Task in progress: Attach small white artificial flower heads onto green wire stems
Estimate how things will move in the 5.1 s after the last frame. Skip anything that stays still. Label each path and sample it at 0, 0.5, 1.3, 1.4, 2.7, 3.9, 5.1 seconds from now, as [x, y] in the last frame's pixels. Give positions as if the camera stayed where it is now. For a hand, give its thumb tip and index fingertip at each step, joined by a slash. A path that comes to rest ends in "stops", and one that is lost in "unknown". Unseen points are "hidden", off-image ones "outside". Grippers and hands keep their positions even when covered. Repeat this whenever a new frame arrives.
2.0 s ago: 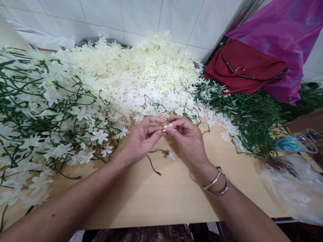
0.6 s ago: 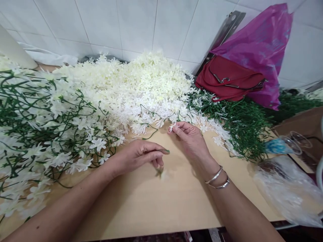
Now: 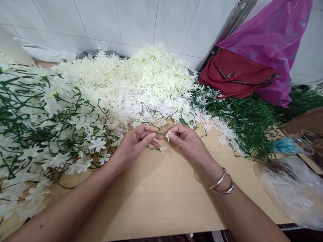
green forked stem with a white blossom: [153, 143] [152, 150] [152, 154] [152, 154] [153, 154] hidden hidden
small white flower head: [168, 136] [164, 135] [162, 139] [162, 139] [160, 139] hidden hidden
left hand: [160, 133]/[158, 132] [160, 137]/[158, 139] [159, 139]/[158, 143] [159, 138]/[157, 143] [158, 139]/[159, 143] [142, 144]/[153, 135] [166, 150]/[167, 144]
right hand: [167, 135]/[169, 136] [163, 135]/[165, 136] [160, 137]/[162, 140] [160, 137]/[162, 140] [159, 137]/[162, 139] [156, 188]/[139, 164] [175, 155]/[172, 161]

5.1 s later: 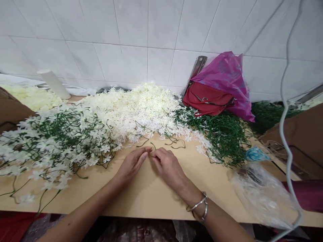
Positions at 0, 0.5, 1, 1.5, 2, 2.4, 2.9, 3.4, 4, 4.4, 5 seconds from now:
green forked wire stem: hidden [145, 165] [144, 161] [144, 154] [143, 145] [146, 152] [145, 148] stops
left hand: [147, 152]/[151, 150] [147, 151]/[147, 148] [147, 152]/[147, 153] [145, 150]/[146, 151] [146, 144]/[148, 145] [149, 152]/[153, 150] [152, 138]/[155, 138] [149, 136]/[148, 134] [152, 137]/[150, 136] [152, 136]/[149, 137] [152, 139]/[153, 139]
right hand: [154, 157]/[152, 161] [151, 168]/[147, 165] [164, 141]/[162, 141] [156, 135]/[157, 136] [150, 138]/[152, 139] [157, 135]/[158, 136] [158, 133]/[159, 136] [157, 133]/[159, 135] [154, 137]/[155, 139] [152, 139]/[154, 141] [153, 139]/[153, 141]

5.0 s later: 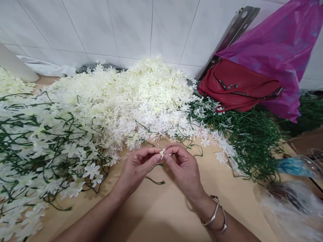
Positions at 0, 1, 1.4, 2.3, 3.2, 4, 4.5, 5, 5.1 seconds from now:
green forked wire stem: [153, 178] [156, 175] [155, 166] [156, 171] [155, 170] [150, 165] [152, 168] [154, 171] [154, 172]
small white flower head: [162, 154] [173, 147] [167, 154] [161, 158] stops
left hand: [163, 156]/[163, 151] [159, 162]/[160, 165] [158, 155]/[158, 154] [157, 159]/[158, 160] [157, 157]/[159, 161] [158, 157]/[158, 164] unknown
right hand: [163, 153]/[164, 156] [171, 146]/[173, 146] [166, 152]/[168, 152] [161, 156]/[163, 156] [162, 154]/[162, 156] [162, 155]/[162, 157] [168, 149]/[164, 153] [176, 156]/[164, 152] [170, 160]/[163, 152]

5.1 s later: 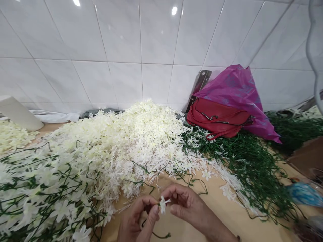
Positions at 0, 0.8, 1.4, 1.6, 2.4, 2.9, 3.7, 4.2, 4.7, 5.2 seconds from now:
green forked wire stem: [156, 229] [160, 234] [161, 235] [160, 237] [156, 231] stops
small white flower head: [163, 204] [164, 214] [172, 221] [169, 218] [169, 217] stops
green branched wire stem: hidden hidden [139, 177] [139, 177] [139, 177] [141, 187] [144, 188] [142, 188] [142, 184] [143, 182]
thin white stamen piece: hidden hidden hidden hidden hidden hidden hidden [163, 182] [170, 178] [170, 174]
left hand: [156, 206]/[157, 212] [159, 210]/[160, 217] [163, 222]/[166, 224] [157, 211]/[160, 214] [152, 201]/[152, 191] [143, 193]/[143, 195] [143, 193]/[144, 187] [143, 192]/[144, 192] [138, 192]/[140, 189] [142, 194]/[145, 186]
right hand: [171, 208]/[163, 197] [162, 212]/[166, 208] [152, 174]/[150, 172] [157, 165]/[156, 168] [160, 210]/[154, 211] [156, 170]/[158, 174] [183, 179]/[174, 175] [164, 182]/[162, 187] [175, 181]/[170, 183] [177, 177]/[172, 177]

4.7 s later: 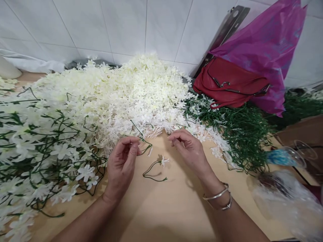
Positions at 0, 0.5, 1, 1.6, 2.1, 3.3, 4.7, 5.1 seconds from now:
small white flower head: [165, 161] [165, 161] [165, 161] [165, 161] [165, 161] [165, 161] [165, 161] [168, 170]
small white flower head: hidden hidden hidden [158, 115] [155, 134] [164, 139] [172, 137] [178, 134]
left hand: [138, 144]/[139, 142] [141, 146]/[144, 140] [161, 116]/[164, 115] [161, 114]/[157, 115] [157, 133]/[152, 136] [164, 141]/[160, 138] [166, 146]/[167, 139] [173, 179]/[176, 171]
right hand: [173, 138]/[168, 140] [175, 136]/[170, 136] [175, 134]/[171, 136] [176, 133]/[172, 134] [170, 139]/[169, 139] [168, 140]/[168, 142] [171, 137]/[173, 139] [176, 131]/[176, 135]

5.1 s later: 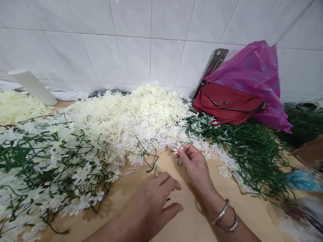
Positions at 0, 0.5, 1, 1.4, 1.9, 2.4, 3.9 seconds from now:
green forked wire stem: [168, 199] [169, 201] [159, 183] [154, 182] [156, 184] [156, 186] [157, 189]
small white flower head: [171, 189] [177, 203] [166, 186] [162, 186] [160, 191] hidden [166, 192]
small white flower head: [180, 151] [176, 151] [168, 161] [164, 174] [163, 176] [160, 180] [159, 179]
left hand: [177, 200]/[178, 190] [167, 200]/[174, 200] [159, 180]/[161, 184] [156, 175]/[157, 178] [156, 178]/[158, 181] [154, 178]/[157, 184] [155, 176]/[156, 184]
right hand: [177, 148]/[179, 151] [174, 149]/[176, 151] [167, 159]/[169, 160] [162, 170]/[163, 171] [160, 173]/[163, 174] [156, 175]/[159, 176] [156, 175]/[159, 178]

